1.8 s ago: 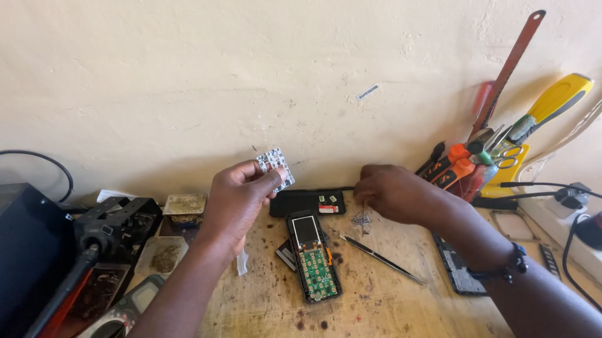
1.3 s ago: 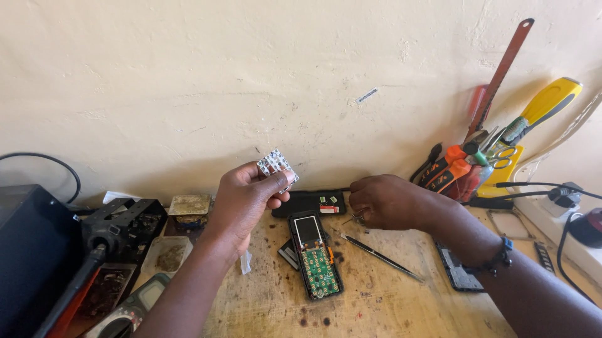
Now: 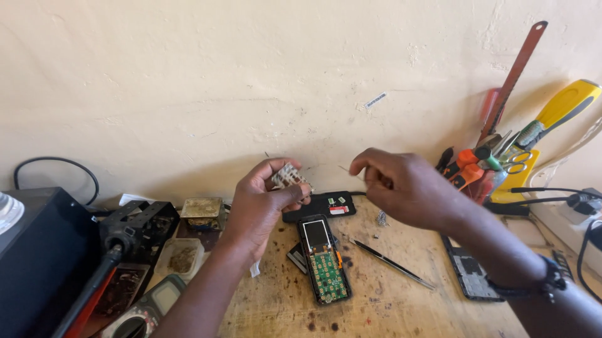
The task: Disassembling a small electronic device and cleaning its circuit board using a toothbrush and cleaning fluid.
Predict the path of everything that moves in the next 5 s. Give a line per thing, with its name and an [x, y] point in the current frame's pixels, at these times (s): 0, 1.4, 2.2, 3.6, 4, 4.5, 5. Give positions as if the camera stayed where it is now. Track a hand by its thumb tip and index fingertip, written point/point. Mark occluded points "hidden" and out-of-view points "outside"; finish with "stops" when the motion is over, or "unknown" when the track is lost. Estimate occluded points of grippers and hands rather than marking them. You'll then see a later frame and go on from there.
white keypad dome sheet: [291, 179] [305, 197] [315, 200] [313, 202] [316, 202] stops
short thin metal wire: [346, 170] [325, 194] hidden hidden hidden hidden hidden
left hand: [306, 191]/[298, 167] [313, 193]/[309, 186] [318, 194]/[315, 189] [315, 192]/[319, 189] [314, 192]/[317, 186] [318, 194]/[322, 190] [318, 196]/[322, 192]
right hand: [376, 193]/[355, 179] [340, 201]/[327, 195] [340, 200]/[324, 198] [335, 204]/[328, 214] [335, 202]/[328, 215] [337, 201]/[329, 207] [338, 200]/[330, 208]

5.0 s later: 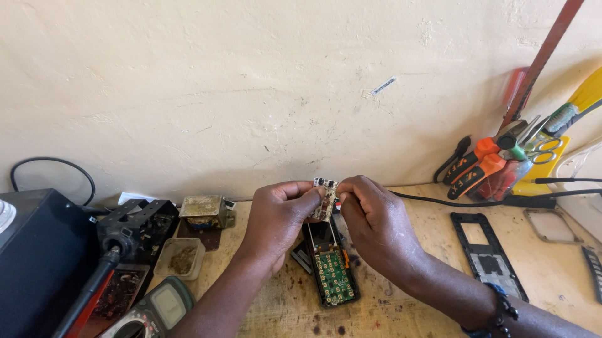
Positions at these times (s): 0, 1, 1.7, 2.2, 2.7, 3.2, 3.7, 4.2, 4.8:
white keypad dome sheet: [324, 199] [321, 198] [324, 198] [326, 197] [325, 197] [326, 199] [333, 209] [326, 201] [327, 205]
left hand: [324, 190]/[328, 186] [321, 189]/[323, 184] [323, 189]/[327, 183] [324, 188]/[333, 188] [324, 189]/[333, 190] [322, 189]/[331, 189] [337, 199]/[339, 188] [326, 193]/[330, 189] [322, 193]/[331, 195]
right hand: [345, 195]/[337, 202] [354, 192]/[341, 181] [342, 196]/[333, 198] [340, 198]/[335, 199] [342, 198]/[336, 199] [340, 199]/[335, 200] [357, 187]/[345, 181] [342, 194]/[332, 196] [341, 196]/[333, 196]

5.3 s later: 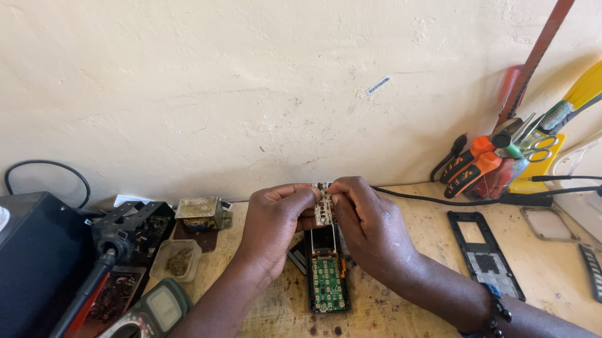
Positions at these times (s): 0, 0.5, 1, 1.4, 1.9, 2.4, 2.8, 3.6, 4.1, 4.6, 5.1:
left hand: [318, 193]/[327, 194] [318, 194]/[327, 201] [320, 194]/[328, 196] [322, 193]/[329, 203] [321, 193]/[330, 199] [321, 191]/[328, 195] [319, 194]/[327, 202] [320, 195]/[327, 205] [321, 197]/[326, 209] stops
right hand: [336, 197]/[330, 196] [339, 196]/[331, 197] [338, 197]/[331, 194] [339, 196]/[333, 194] [339, 193]/[335, 194] [338, 194]/[333, 195] [337, 196]/[333, 198] [340, 192]/[333, 194] [343, 191]/[335, 193] [344, 189]/[338, 191] [346, 188]/[340, 185]

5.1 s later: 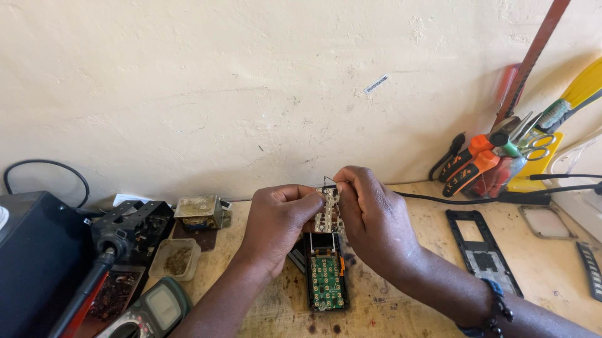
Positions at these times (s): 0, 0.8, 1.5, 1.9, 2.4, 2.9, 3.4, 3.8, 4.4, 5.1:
white keypad dome sheet: [328, 209] [301, 182] [296, 187] [266, 196] [309, 203] [317, 206] stops
short thin metal wire: [329, 179] [331, 173] [313, 189] [315, 190] [323, 192] hidden hidden hidden [328, 183] [335, 173]
left hand: [322, 199]/[328, 210] [296, 177]/[300, 174] [299, 175]/[300, 176] [270, 184]/[270, 186] [308, 197]/[313, 196] [316, 195]/[318, 191] [319, 198]/[322, 190] [322, 198]/[325, 190] stops
right hand: [344, 186]/[338, 183] [342, 174]/[334, 173] [323, 195]/[313, 196] [327, 190]/[317, 191] [331, 195]/[319, 187] [335, 190]/[324, 188] [335, 193]/[324, 191] [337, 190]/[329, 189] [339, 187]/[333, 188] [344, 178]/[335, 171]

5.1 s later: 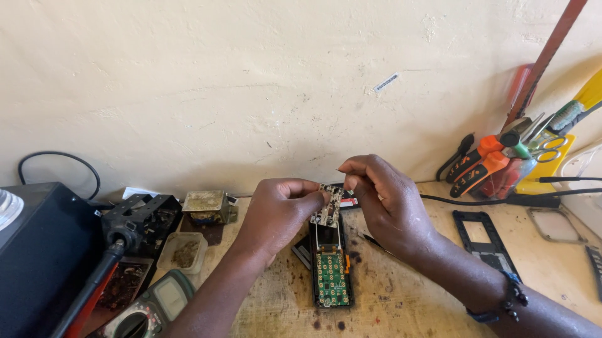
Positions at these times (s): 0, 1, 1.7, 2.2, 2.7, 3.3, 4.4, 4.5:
white keypad dome sheet: [326, 206] [334, 210] [331, 215] [328, 213] [293, 176] [258, 152] [299, 174] [309, 181]
short thin metal wire: [342, 172] hidden hidden hidden hidden [268, 194] [337, 165] [341, 167]
left hand: [329, 194]/[333, 191] [323, 195]/[334, 199] [321, 197]/[333, 207] [320, 194]/[330, 210] [276, 168]/[290, 182] [236, 150]/[254, 151] [279, 166]/[294, 169] [290, 172]/[305, 176]
right hand: [352, 177]/[342, 170] [340, 188]/[333, 187] [341, 190]/[340, 200] [345, 193]/[344, 203] [335, 192]/[335, 197] [278, 191]/[269, 190] [324, 173]/[316, 172] [330, 176]/[323, 173]

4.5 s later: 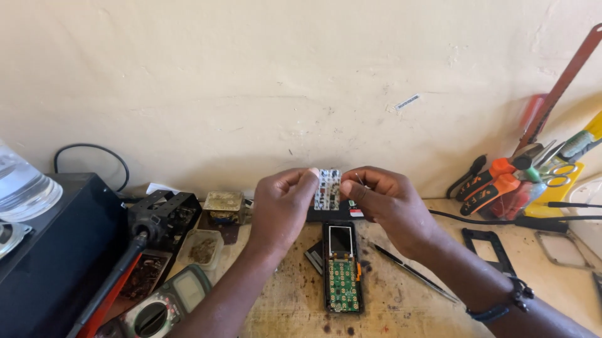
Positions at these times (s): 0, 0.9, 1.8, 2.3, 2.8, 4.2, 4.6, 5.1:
white keypad dome sheet: [326, 190] [333, 197] [333, 200] [336, 199] [337, 195] [336, 195] [340, 196] [342, 198]
short thin metal wire: [358, 178] [348, 192] [346, 194] [348, 191] [350, 189] hidden hidden hidden
left hand: [309, 179]/[322, 184] [331, 186]/[336, 181] [335, 189]/[339, 187] [336, 190]/[340, 187] [340, 193]/[337, 181] [332, 192]/[335, 188] [336, 191]/[338, 188] [341, 194]/[344, 190]
right hand: [348, 186]/[340, 183] [355, 190]/[351, 185] [355, 192]/[348, 191] [356, 190]/[348, 190] [360, 188]/[354, 186] [351, 200]/[343, 192] [354, 197]/[346, 196] [354, 198]/[347, 196]

